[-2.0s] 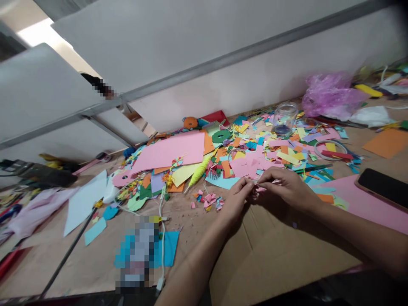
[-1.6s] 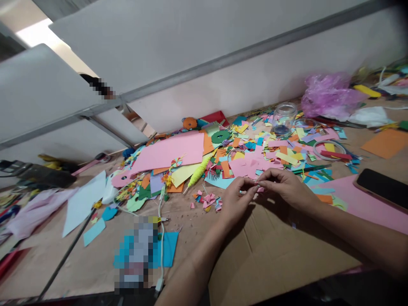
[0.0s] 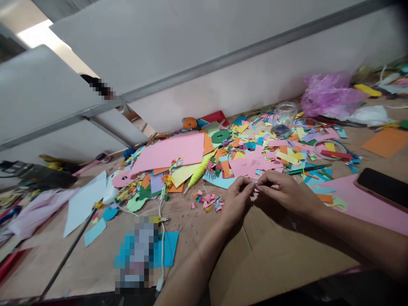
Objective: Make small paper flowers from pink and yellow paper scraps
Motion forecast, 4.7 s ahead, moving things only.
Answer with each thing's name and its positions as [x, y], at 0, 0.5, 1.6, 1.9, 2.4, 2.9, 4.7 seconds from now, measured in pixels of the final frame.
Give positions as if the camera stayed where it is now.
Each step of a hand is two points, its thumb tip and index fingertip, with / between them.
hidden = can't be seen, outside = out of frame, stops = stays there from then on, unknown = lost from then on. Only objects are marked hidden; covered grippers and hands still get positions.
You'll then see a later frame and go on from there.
left hand: [257, 183]/[253, 189] [259, 185]/[255, 189] [256, 186]/[257, 189] [256, 185]/[257, 188] [252, 182]/[254, 186] [235, 176]/[237, 181] [257, 152]/[253, 159]
right hand: [259, 186]/[259, 192] [259, 187]/[261, 192] [261, 184]/[262, 189] [260, 183]/[262, 188] [268, 169]/[268, 167] [279, 157]/[278, 154] unknown

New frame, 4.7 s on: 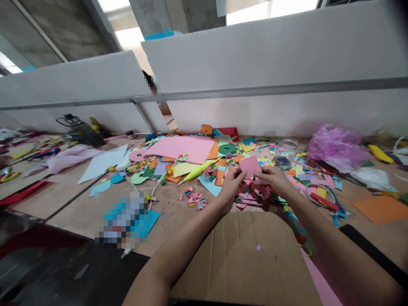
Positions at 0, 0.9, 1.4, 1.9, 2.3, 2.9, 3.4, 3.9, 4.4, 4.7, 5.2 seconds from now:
pink paper square: [250, 167] [247, 171] [246, 168] [242, 167] [245, 169] [246, 169] [247, 170] [247, 170] [253, 182] [251, 183] [248, 179]
left hand: [248, 171]/[244, 177] [247, 177]/[245, 179] [245, 173]/[245, 179] [243, 172]/[243, 179] [246, 175]/[248, 180] [250, 176]/[249, 180] [247, 175]/[245, 180] [246, 174]/[243, 179] [251, 180]/[245, 185] [250, 179]/[246, 184] [247, 175]/[242, 180]

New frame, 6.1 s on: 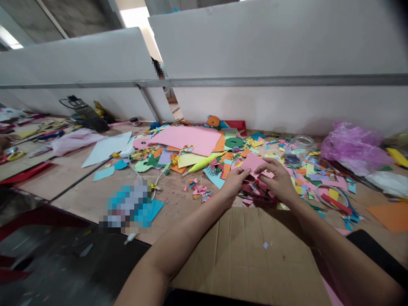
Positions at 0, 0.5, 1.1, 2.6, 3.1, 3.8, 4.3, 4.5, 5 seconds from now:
pink paper square: [253, 163] [257, 164] [256, 164] [259, 181] [261, 180] [254, 163] [251, 165] [251, 164] [257, 165]
left hand: [253, 168]/[252, 175] [257, 170]/[257, 175] [261, 171]/[257, 176] [257, 174]/[253, 177] [260, 176]/[253, 177] [254, 168]/[250, 169] [255, 170]/[254, 175] [253, 168]/[252, 174] [257, 170]/[257, 174]
right hand: [259, 174]/[256, 174] [259, 170]/[262, 172] [259, 170]/[261, 172] [262, 174]/[260, 172] [262, 172]/[260, 172] [259, 169]/[260, 165] [259, 173]/[255, 175] [257, 175]/[255, 174] [259, 170]/[260, 173]

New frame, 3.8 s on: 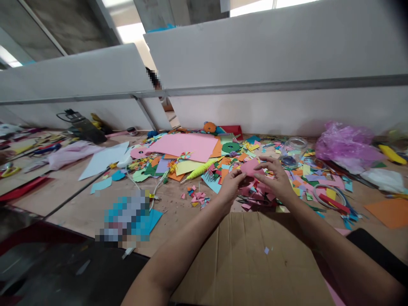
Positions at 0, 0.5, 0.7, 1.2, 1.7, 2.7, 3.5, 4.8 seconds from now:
pink paper square: [251, 167] [247, 169] [248, 168] [254, 169] [252, 169] [254, 168] [257, 184] [259, 178]
left hand: [250, 172]/[247, 174] [251, 174]/[251, 179] [250, 173]/[249, 178] [254, 174]/[254, 178] [256, 176]/[254, 179] [253, 174]/[248, 179] [254, 176]/[250, 182] [253, 174]/[248, 182]
right hand: [256, 173]/[256, 168] [256, 177]/[252, 179] [254, 178]/[252, 178] [255, 174]/[257, 177] [255, 175]/[256, 173] [251, 176]/[254, 179] [260, 177]/[258, 175] [254, 178]/[256, 167]

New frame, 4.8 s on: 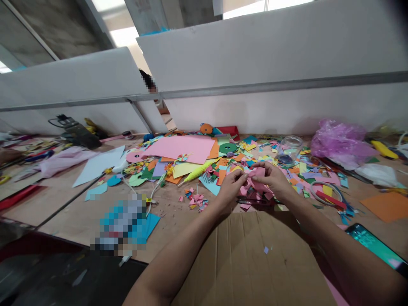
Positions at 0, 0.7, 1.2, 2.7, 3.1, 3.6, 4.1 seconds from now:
pink paper square: [256, 177] [257, 178] [257, 176] [252, 170] [239, 162] stops
small red-handled scissors: hidden hidden hidden hidden [248, 201] [253, 177] [260, 168]
left hand: [250, 173]/[246, 182] [251, 174]/[246, 183] [250, 173]/[245, 183] [250, 174]/[245, 181] [239, 166]/[234, 174] stops
right hand: [251, 177]/[253, 167] [251, 176]/[253, 167] [251, 177]/[253, 166] [249, 179]/[253, 179] [255, 200]/[255, 196] [256, 184]/[258, 185] [258, 169]/[261, 170]

